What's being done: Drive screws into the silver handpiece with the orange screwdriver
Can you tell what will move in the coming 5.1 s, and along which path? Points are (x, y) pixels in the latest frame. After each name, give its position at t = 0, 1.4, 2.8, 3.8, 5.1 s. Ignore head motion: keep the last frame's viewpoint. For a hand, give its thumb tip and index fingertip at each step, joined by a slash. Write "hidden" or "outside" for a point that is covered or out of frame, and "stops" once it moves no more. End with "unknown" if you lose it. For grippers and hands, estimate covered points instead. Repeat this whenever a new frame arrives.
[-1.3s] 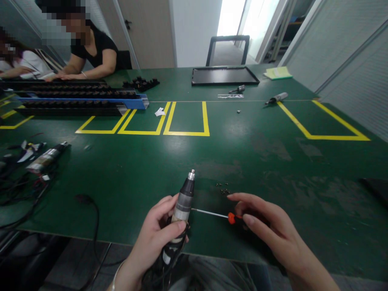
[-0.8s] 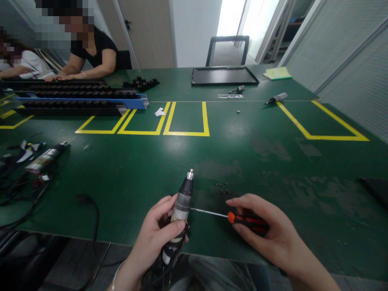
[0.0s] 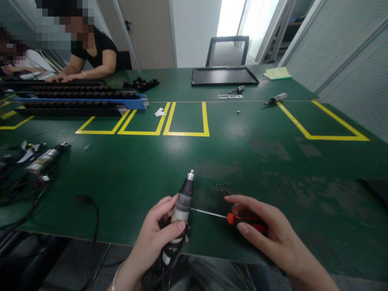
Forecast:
right hand: (236, 220)/(225, 200) (238, 211)/(224, 197) (236, 213)/(224, 202) (234, 220)/(224, 200) (235, 220)/(226, 200)

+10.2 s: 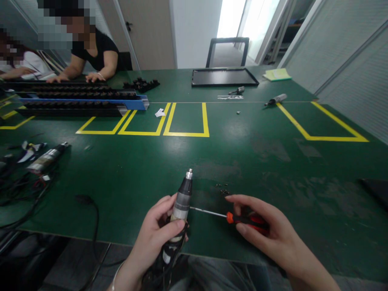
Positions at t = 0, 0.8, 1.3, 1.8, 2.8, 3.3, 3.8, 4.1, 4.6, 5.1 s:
right hand: (237, 219)/(226, 201) (235, 209)/(223, 198) (236, 213)/(225, 198) (237, 219)/(228, 203) (236, 210)/(222, 198) (237, 220)/(227, 202) (236, 216)/(225, 199) (237, 221)/(228, 200) (237, 219)/(229, 202) (238, 216)/(228, 201)

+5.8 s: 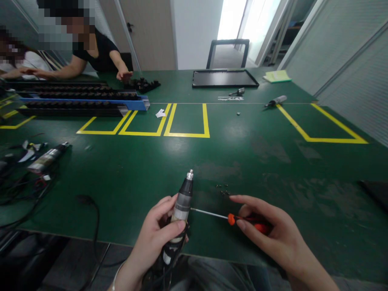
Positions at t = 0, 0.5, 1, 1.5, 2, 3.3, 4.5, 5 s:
right hand: (238, 217)/(230, 200) (239, 217)/(228, 196) (238, 221)/(230, 203) (237, 217)/(226, 203) (238, 211)/(227, 196) (236, 219)/(235, 211) (236, 205)/(240, 228) (235, 218)/(231, 205)

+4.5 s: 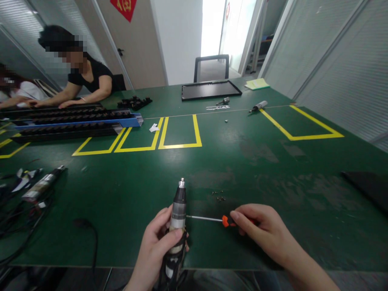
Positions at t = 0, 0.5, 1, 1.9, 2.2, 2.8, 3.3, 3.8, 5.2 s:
right hand: (229, 210)/(236, 233) (230, 223)/(225, 211) (234, 223)/(232, 218) (235, 225)/(226, 209) (229, 214)/(230, 231) (231, 208)/(221, 208) (231, 226)/(225, 212) (233, 222)/(226, 213) (234, 224)/(225, 211)

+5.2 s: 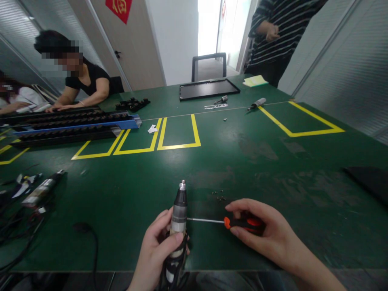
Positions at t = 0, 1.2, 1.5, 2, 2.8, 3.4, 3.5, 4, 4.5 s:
right hand: (235, 225)/(225, 211) (232, 215)/(227, 214) (234, 224)/(227, 212) (233, 224)/(224, 214) (234, 224)/(225, 212) (233, 226)/(223, 214) (234, 227)/(222, 212) (233, 220)/(222, 212) (233, 226)/(225, 215)

